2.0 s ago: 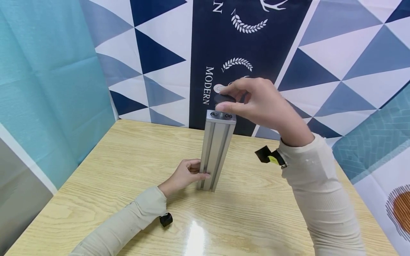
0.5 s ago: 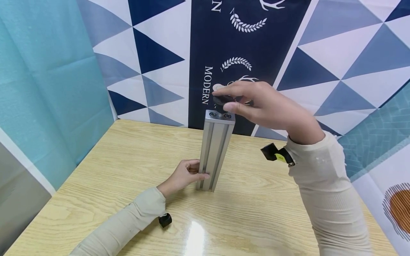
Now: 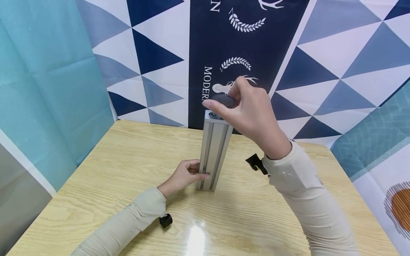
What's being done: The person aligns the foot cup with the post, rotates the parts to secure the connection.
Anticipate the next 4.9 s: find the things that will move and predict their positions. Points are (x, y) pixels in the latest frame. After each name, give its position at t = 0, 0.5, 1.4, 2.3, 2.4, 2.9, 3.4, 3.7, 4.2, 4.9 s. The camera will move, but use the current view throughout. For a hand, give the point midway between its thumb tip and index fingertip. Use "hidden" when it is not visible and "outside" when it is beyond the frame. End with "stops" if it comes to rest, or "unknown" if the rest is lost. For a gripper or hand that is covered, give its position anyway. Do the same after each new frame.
right hand: (226, 102) (223, 93) (223, 101) (222, 98) (221, 97) (225, 102) (225, 103) (225, 103) (224, 98) (226, 105)

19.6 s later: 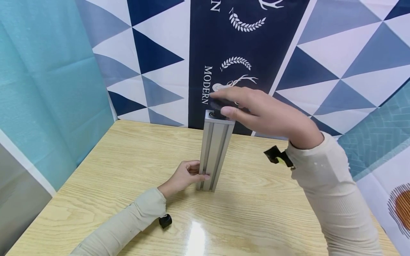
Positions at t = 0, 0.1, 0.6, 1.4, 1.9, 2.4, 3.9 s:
silver aluminum extrusion post: (214, 152) (214, 152) (215, 152) (214, 153) (215, 150) (227, 142) hidden
black round foot cup: (220, 105) (220, 107) (221, 105) (221, 105) (224, 103) (246, 100) hidden
left hand: (216, 173) (216, 173) (216, 173) (216, 173) (214, 168) (226, 166) unknown
right hand: (224, 104) (225, 105) (228, 107) (229, 109) (225, 103) (246, 97) unknown

